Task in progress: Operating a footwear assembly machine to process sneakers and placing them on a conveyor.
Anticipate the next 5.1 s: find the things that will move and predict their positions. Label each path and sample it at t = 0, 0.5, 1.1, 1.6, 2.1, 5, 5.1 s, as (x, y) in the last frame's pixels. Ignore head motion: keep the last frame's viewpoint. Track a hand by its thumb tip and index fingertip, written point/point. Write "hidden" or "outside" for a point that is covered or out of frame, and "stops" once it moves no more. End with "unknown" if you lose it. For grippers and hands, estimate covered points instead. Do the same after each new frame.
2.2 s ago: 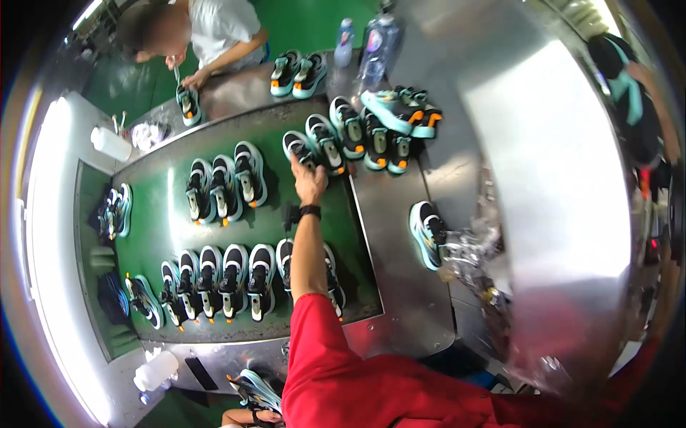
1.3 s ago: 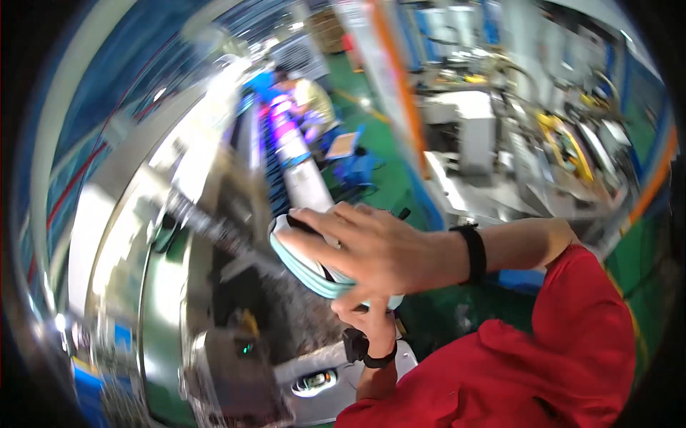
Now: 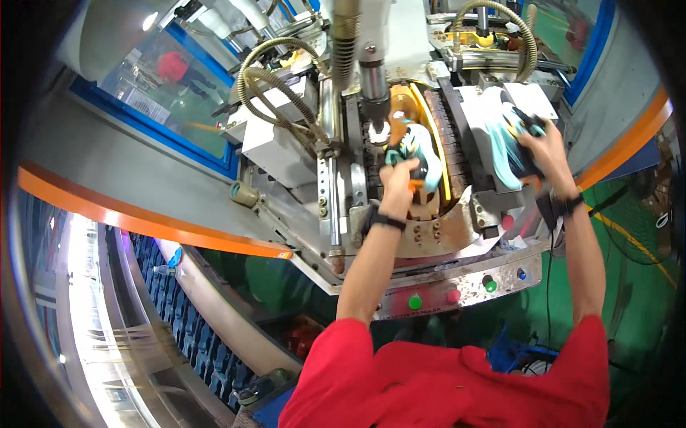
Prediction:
black and mint sneaker: (512, 141) (398, 138) (401, 176) (401, 176) hidden hidden hidden
black and mint sneaker: (414, 156) (316, 352) (383, 425) outside outside hidden hidden
blue chair with cardboard seat: (210, 196) (210, 196) (210, 196) (210, 196) (210, 196) hidden (268, 214)
left hand: (419, 164)/(414, 157) (334, 377)/(321, 360) (403, 418)/(400, 416) outside outside (226, 283)/(211, 280) unknown
right hand: (521, 139)/(531, 125) (404, 129)/(413, 116) (395, 276)/(389, 275) (391, 261)/(384, 252) (364, 315)/(356, 309) (238, 201)/(238, 202) (242, 207)/(243, 208)

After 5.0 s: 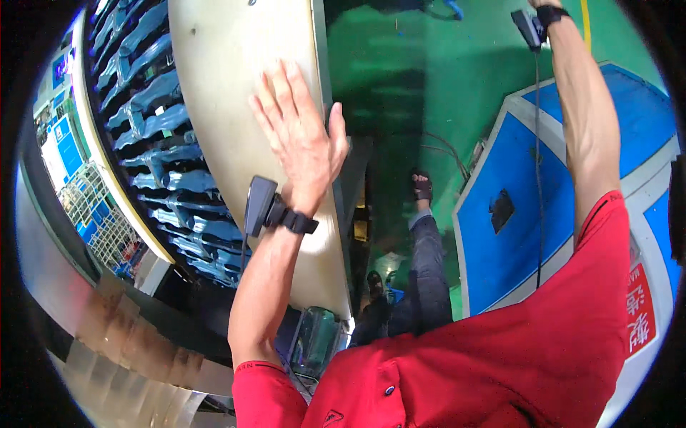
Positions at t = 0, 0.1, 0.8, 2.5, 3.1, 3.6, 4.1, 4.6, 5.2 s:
blue chair with cardboard seat: hidden (409, 16) (396, 82) (386, 169) (407, 179) (387, 202) (379, 222) (383, 229) (387, 248)
right hand: outside outside (475, 124)/(475, 119) unknown

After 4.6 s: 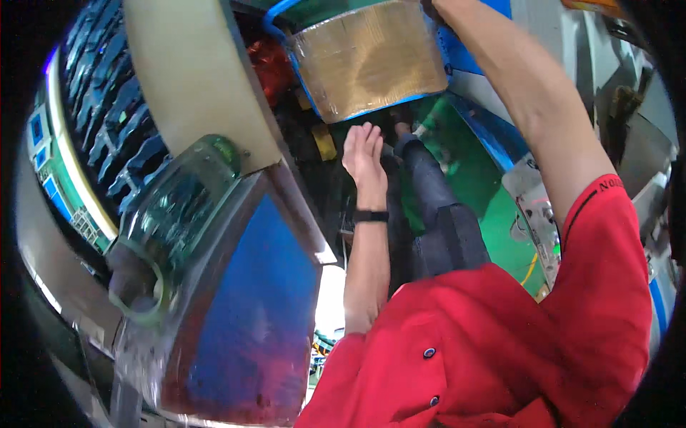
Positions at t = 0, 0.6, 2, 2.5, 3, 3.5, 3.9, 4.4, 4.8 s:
left hand: (357, 130)/(357, 125) outside (306, 402)/(283, 412) (288, 401)/(276, 408) (282, 400)/(273, 406) (284, 400)/(274, 406) (279, 403)/(267, 410) (321, 398)/(292, 400) (335, 415)/(306, 412)
right hand: outside (462, 211)/(456, 200) (495, 237)/(491, 224) (506, 229)/(502, 217) (503, 230)/(498, 219) (508, 226)/(502, 214) (501, 219)/(494, 208) unknown

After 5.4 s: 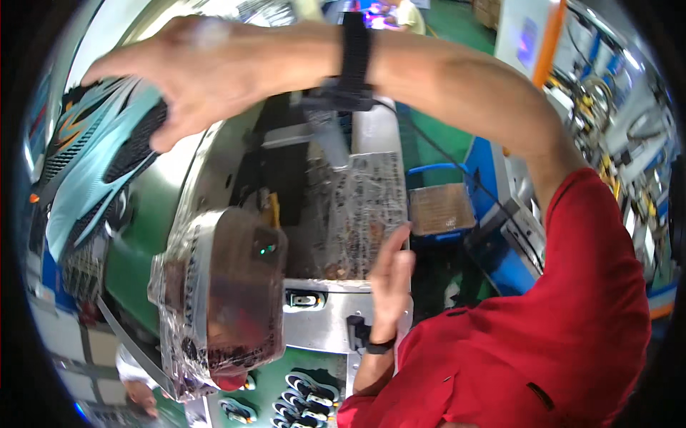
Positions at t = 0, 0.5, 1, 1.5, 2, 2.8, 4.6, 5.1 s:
black and mint sneaker: (607, 199) (607, 199) (607, 199) (601, 197) (568, 203) (485, 296) (311, 392) (311, 392)
black and mint sneaker: (99, 155) (564, 217) (614, 284) (628, 266) (586, 215) (601, 213) stops
black and mint sneaker: (304, 301) (304, 301) (304, 301) (304, 301) (304, 301) (304, 301) (293, 342) (296, 372)
black and mint sneaker: hidden hidden hidden hidden hidden hidden (135, 157) (430, 145)
left hand: (409, 253)/(402, 230) (565, 220)/(578, 217) (625, 234)/(618, 228) (601, 197)/(597, 192) (563, 207)/(554, 198) (488, 305)/(479, 303) (315, 337)/(302, 339) (357, 312)/(354, 302)
right hand: (155, 142)/(99, 90) (602, 225)/(625, 186) (632, 287)/(635, 285) (645, 254)/(649, 258) (605, 200)/(608, 201) (537, 242)/(535, 235) (115, 174)/(109, 162) (442, 11)/outside

